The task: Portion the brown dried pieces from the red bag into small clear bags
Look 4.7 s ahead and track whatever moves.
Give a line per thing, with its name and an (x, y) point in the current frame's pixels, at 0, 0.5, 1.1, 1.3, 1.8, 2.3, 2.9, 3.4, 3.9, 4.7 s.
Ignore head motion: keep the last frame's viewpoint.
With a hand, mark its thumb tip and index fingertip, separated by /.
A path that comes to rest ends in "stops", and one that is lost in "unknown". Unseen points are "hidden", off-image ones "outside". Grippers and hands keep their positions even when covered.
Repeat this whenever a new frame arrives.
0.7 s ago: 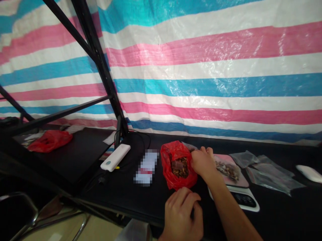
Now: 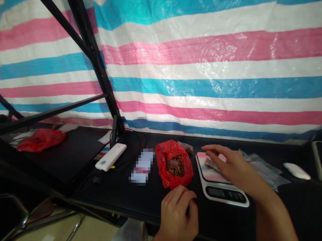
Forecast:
small clear zip bag of dried pieces: (213, 165) (222, 163) (189, 168) (186, 169) (182, 172) (184, 175) (180, 176) (179, 177) (186, 147) (187, 145)
left hand: (188, 198)/(198, 201) (205, 210)/(217, 215) (180, 172)/(175, 161) (175, 169)/(173, 161) (176, 170)/(176, 164) (174, 168)/(176, 168) (170, 168)/(171, 167) (168, 172)/(173, 170) (157, 177)/(166, 176) (168, 188)/(177, 190)
right hand: (207, 153)/(201, 150) (219, 168)/(215, 157) (188, 171)/(187, 168) (185, 163)/(184, 165) (181, 164)/(180, 165) (175, 166)/(177, 170) (173, 168)/(173, 170) (176, 164)/(176, 168) (192, 145)/(190, 146) unknown

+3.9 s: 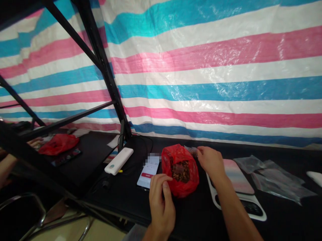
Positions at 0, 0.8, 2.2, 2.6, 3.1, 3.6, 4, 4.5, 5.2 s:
small clear zip bag: (249, 163) hidden (200, 178) (188, 180) (160, 178) (172, 182) (171, 181) (164, 177) (157, 174)
small clear scoop cup: (179, 168) (179, 168) (179, 168) (179, 168) (179, 168) (179, 166) (185, 167) (183, 171) (181, 176)
left hand: (164, 182)/(173, 182) (175, 194)/(184, 197) (211, 187)/(196, 165) (191, 174)/(188, 169) (164, 168)/(167, 167) (180, 185)/(175, 174) (177, 183)/(172, 173) (176, 182)/(169, 172) (171, 173)/(164, 168)

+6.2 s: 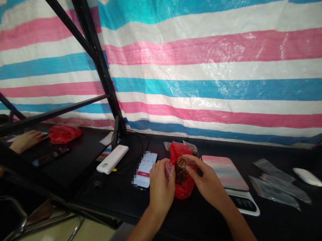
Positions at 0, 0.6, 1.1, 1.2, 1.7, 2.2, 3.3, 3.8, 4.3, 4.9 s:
small clear zip bag: (169, 171) (171, 175) (163, 177) (163, 183) (161, 177) (156, 173) (170, 178) (166, 177) (167, 179) (169, 178)
red plastic bag of dried pieces: (182, 170) (182, 170) (182, 170) (182, 170) (182, 171) (181, 167) (181, 175) (182, 177) (183, 179) (189, 181)
small clear scoop cup: (182, 162) (174, 171) (182, 167) (184, 169) (184, 178) (189, 166) (191, 170) (190, 174) (193, 171) (194, 178)
left hand: (171, 168)/(171, 162) (172, 175)/(172, 165) (167, 170)/(164, 170) (169, 177)/(165, 178) (177, 177)/(164, 171) (165, 173)/(160, 167) (172, 186)/(168, 168) (173, 181)/(166, 169) (173, 182)/(164, 175) (176, 183)/(167, 173)
right hand: (186, 166)/(181, 157) (182, 174)/(167, 166) (187, 169)/(177, 164) (189, 171)/(179, 166) (187, 182)/(179, 177) (195, 172)/(183, 163) (200, 178)/(186, 166) (198, 178)/(184, 171) (193, 174)/(192, 171) (198, 184)/(191, 176)

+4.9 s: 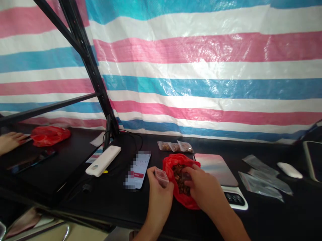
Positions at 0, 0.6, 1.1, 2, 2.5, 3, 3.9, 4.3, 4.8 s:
small clear zip bag: (162, 177) (159, 173) (163, 175) (170, 178) (167, 177) (164, 173) (162, 170) stops
small clear scoop cup: (186, 176) (181, 174) (179, 167) (174, 173) (174, 166) (183, 167) (179, 170) (178, 169) (177, 160)
left hand: (169, 182)/(160, 172) (170, 177)/(165, 168) unknown
right hand: (191, 181)/(184, 174) (180, 175)/(175, 166) (184, 171)/(179, 163) (180, 175)/(165, 169) (178, 170)/(171, 161) (188, 169)/(181, 165) (185, 173)/(176, 167) (178, 171)/(174, 165) (179, 165)/(176, 158)

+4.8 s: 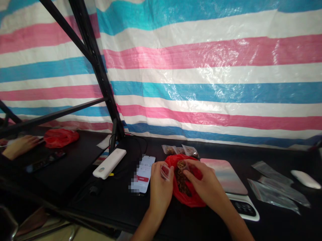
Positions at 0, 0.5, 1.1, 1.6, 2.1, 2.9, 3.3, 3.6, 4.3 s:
small clear zip bag: (166, 173) (173, 179) (170, 179) (171, 181) (171, 183) (168, 179) (169, 179) (169, 179) (166, 179)
small clear scoop cup: (182, 165) (177, 173) (179, 171) (187, 174) (185, 177) (174, 173) (174, 173) (174, 172) (179, 166)
left hand: (170, 167)/(169, 168) (173, 179)/(176, 175) (174, 178)/(175, 177) (173, 182)/(173, 182) (173, 183)/(172, 184) (173, 177)/(175, 174) (175, 178)/(173, 174) (175, 177)/(174, 175) (172, 173)/(170, 175)
right hand: (185, 170)/(182, 163) (183, 177)/(171, 168) (181, 175)/(174, 163) (192, 177)/(182, 169) (188, 178)/(179, 173) (181, 176)/(169, 167) (180, 175)/(170, 167) (182, 174)/(170, 167) (183, 171)/(177, 162)

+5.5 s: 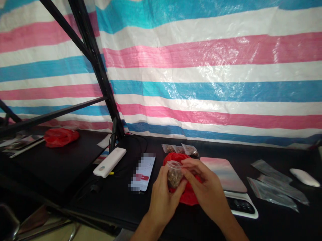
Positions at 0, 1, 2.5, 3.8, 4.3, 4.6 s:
small clear zip bag: (175, 175) (217, 170) (200, 179) (193, 171) (220, 174) (221, 174)
left hand: (181, 181)/(174, 165) (187, 194)/(195, 191) (196, 182)/(192, 170) (195, 184)/(186, 163) (190, 185)/(191, 171) (188, 185)/(191, 175)
right hand: (186, 166)/(184, 163) (238, 162)/(234, 160) (199, 164)/(198, 162) (201, 164)/(199, 159) (227, 163)/(225, 160) (237, 162)/(231, 158)

